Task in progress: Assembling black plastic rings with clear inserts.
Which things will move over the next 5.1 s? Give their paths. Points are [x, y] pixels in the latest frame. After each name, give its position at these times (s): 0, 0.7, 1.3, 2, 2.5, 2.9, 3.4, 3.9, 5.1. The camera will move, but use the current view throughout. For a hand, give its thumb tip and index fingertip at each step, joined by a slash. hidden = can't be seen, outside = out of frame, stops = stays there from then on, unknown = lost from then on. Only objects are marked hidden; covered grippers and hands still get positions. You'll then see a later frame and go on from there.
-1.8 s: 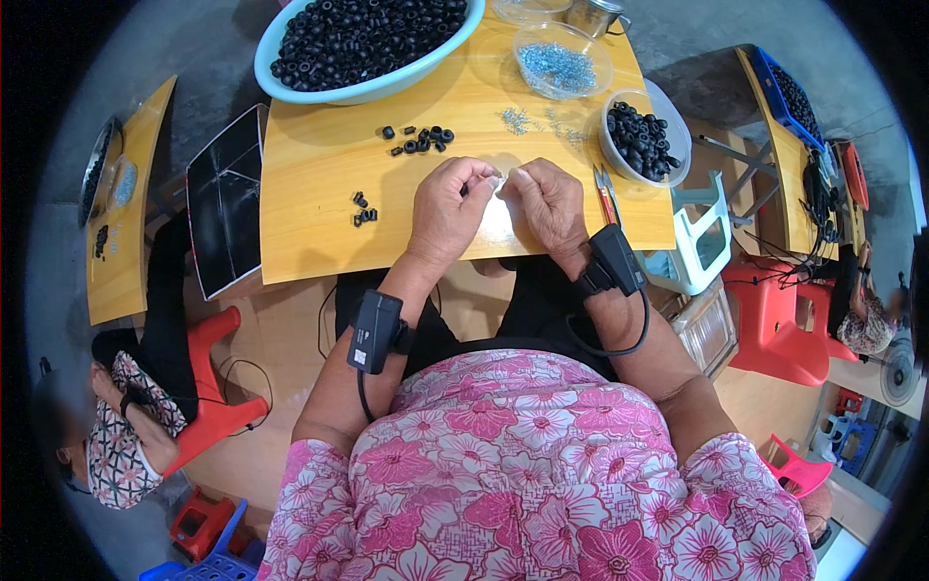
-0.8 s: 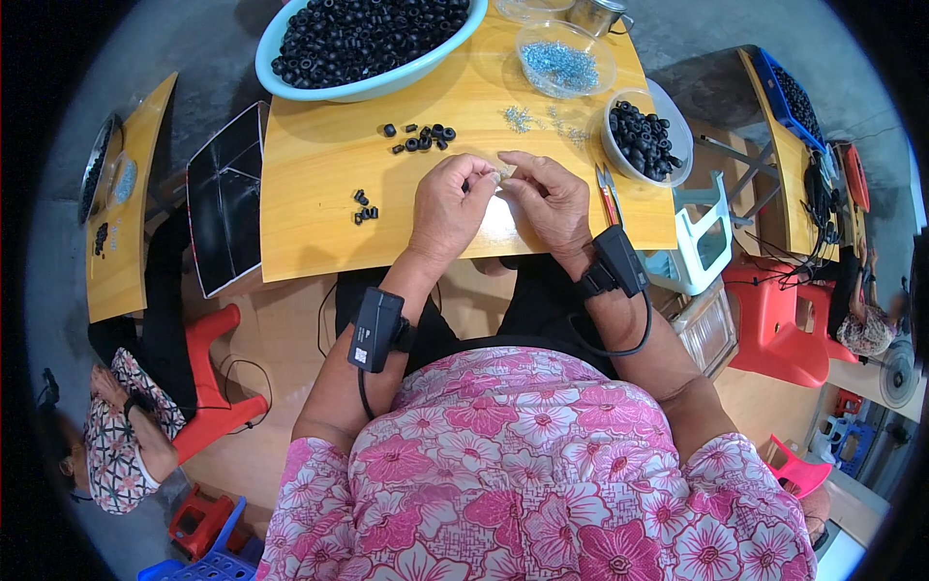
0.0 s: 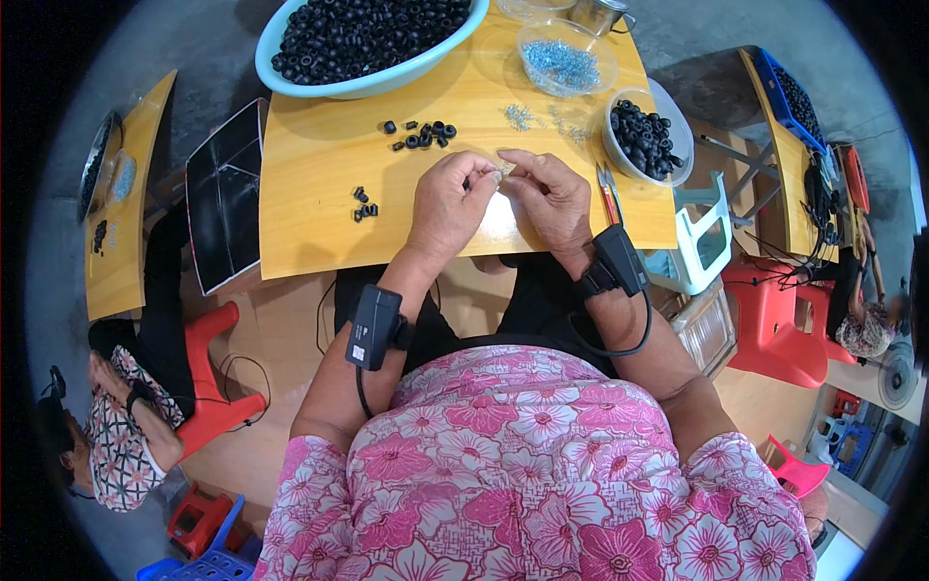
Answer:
right hand: [510, 184]/[506, 163] [513, 179]/[510, 172] [511, 178]/[509, 172] [501, 188]/[506, 176] [510, 180]/[510, 174] [510, 180]/[510, 176] stops

